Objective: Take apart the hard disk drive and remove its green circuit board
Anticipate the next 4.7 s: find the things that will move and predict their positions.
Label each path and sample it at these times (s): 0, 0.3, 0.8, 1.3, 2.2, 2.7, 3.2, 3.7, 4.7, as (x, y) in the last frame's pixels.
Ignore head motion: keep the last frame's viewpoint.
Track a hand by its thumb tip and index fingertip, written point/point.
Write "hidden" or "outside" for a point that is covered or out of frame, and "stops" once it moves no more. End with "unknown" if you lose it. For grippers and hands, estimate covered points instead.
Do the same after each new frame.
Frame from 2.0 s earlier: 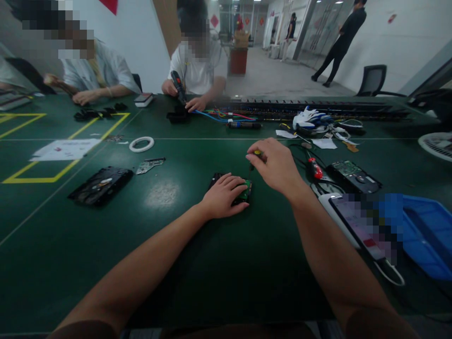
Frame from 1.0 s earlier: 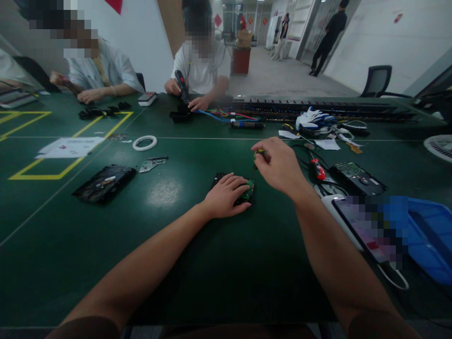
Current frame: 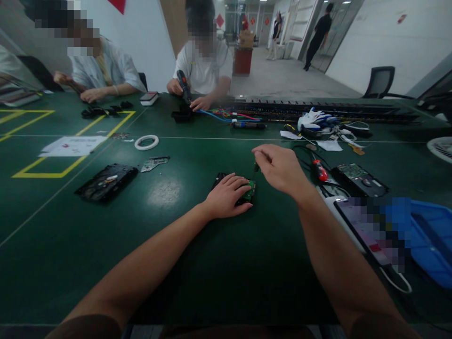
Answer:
right hand: (257, 153)/(251, 157) (255, 154)/(252, 158) (257, 153)/(253, 157) (259, 151)/(256, 153) (254, 155)/(263, 160) (254, 148)/(251, 160) (254, 154)/(252, 158) (252, 153)/(260, 156) (257, 152)/(252, 154)

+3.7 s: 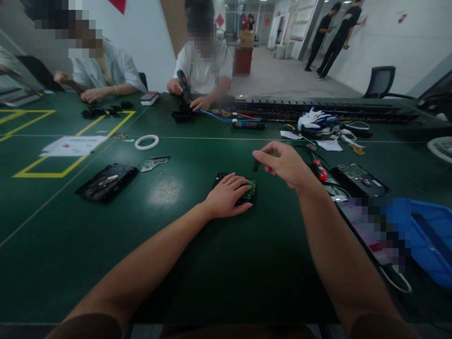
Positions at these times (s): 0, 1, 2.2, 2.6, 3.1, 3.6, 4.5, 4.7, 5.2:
right hand: (252, 153)/(260, 156) (257, 152)/(252, 155) (260, 150)/(253, 150) (260, 150)/(255, 151) (258, 151)/(258, 151) (261, 149)/(256, 152) (258, 149)/(255, 155) (255, 149)/(255, 155) (255, 148)/(253, 153)

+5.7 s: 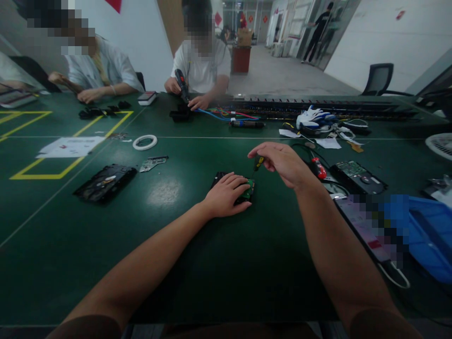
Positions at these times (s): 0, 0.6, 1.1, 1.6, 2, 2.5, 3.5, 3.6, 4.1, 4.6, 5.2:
right hand: (258, 150)/(251, 155) (248, 150)/(255, 154) (251, 151)/(252, 154) (252, 149)/(252, 152) (252, 146)/(252, 151) (254, 148)/(251, 151) (253, 152)/(254, 155) (254, 151)/(253, 155) (254, 154)/(255, 155) (251, 151)/(249, 157) (252, 150)/(249, 154)

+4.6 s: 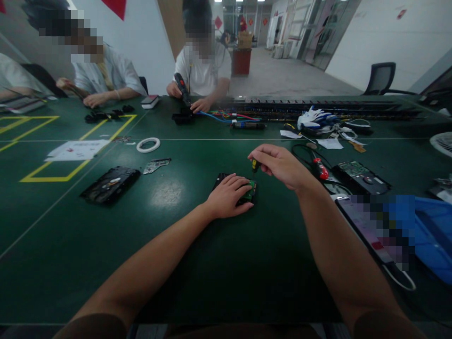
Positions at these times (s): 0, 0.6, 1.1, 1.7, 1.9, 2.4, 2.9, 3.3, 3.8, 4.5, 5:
black and yellow screwdriver: (254, 169) (254, 168) (260, 164) (261, 164) (263, 162) (276, 162) (281, 159) (280, 160) (274, 167) (258, 190) (257, 190)
hard drive with green board attached: (236, 189) (236, 189) (236, 189) (236, 189) (236, 189) (235, 189) (234, 185) (230, 163) (233, 152) stops
black hard drive with bare underside: (111, 186) (111, 186) (111, 186) (111, 186) (111, 186) (111, 186) (111, 186) (111, 186) (111, 186) (109, 183) (99, 196)
left hand: (252, 205)/(254, 187) (252, 206)/(254, 188) (252, 206)/(255, 188) (252, 206)/(254, 188) (253, 206)/(255, 188) (245, 208)/(230, 173) (243, 197)/(221, 167) (241, 172)/(219, 148) (241, 159)/(220, 141) (133, 183)/(91, 172) (119, 193)/(76, 185)
right hand: (253, 153)/(251, 159) (254, 152)/(251, 156) (254, 160)/(255, 152) (254, 158)/(256, 151) (258, 152)/(260, 147) (270, 141)/(269, 138) (274, 137)/(274, 134) (272, 137)/(273, 134) (264, 144)/(263, 141) (256, 172)/(256, 173) (255, 173)/(255, 173)

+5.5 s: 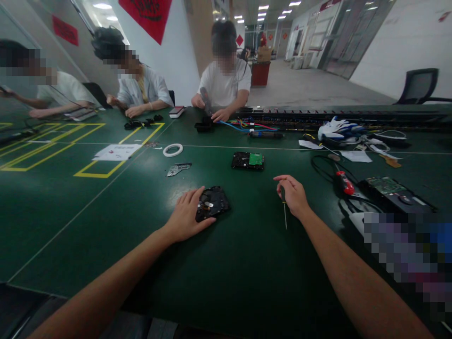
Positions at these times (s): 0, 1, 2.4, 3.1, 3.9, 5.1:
black hard drive with bare underside: (206, 204) (253, 208) stops
green circuit board: (178, 169) (188, 164) (154, 168) (171, 169) (173, 168) (218, 177)
left hand: (212, 217)/(206, 186) (187, 167)/(189, 160) (153, 172)/(153, 170) (166, 174)/(169, 167) (172, 172)/(171, 168) (215, 179)/(217, 178)

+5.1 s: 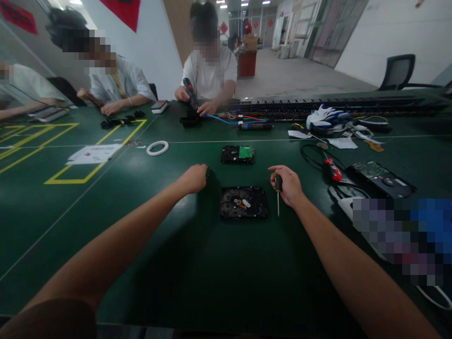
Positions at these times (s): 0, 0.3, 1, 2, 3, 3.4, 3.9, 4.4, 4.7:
black hard drive with bare underside: (244, 202) (244, 202) (244, 202) (243, 203) (235, 194) stops
green circuit board: (207, 173) (225, 170) (250, 173) (262, 178) (255, 185) (248, 189) stops
left hand: (203, 176)/(206, 175) (222, 177)/(226, 173) (250, 179)/(250, 173) (254, 221)/(241, 181) (264, 233)/(270, 222) (240, 207)/(237, 203) (245, 207)/(243, 191) stops
right hand: (275, 170)/(271, 168) (274, 170)/(271, 167) (266, 177)/(262, 171) (268, 173)/(267, 166) (263, 176)/(263, 171) (258, 181)/(256, 172) stops

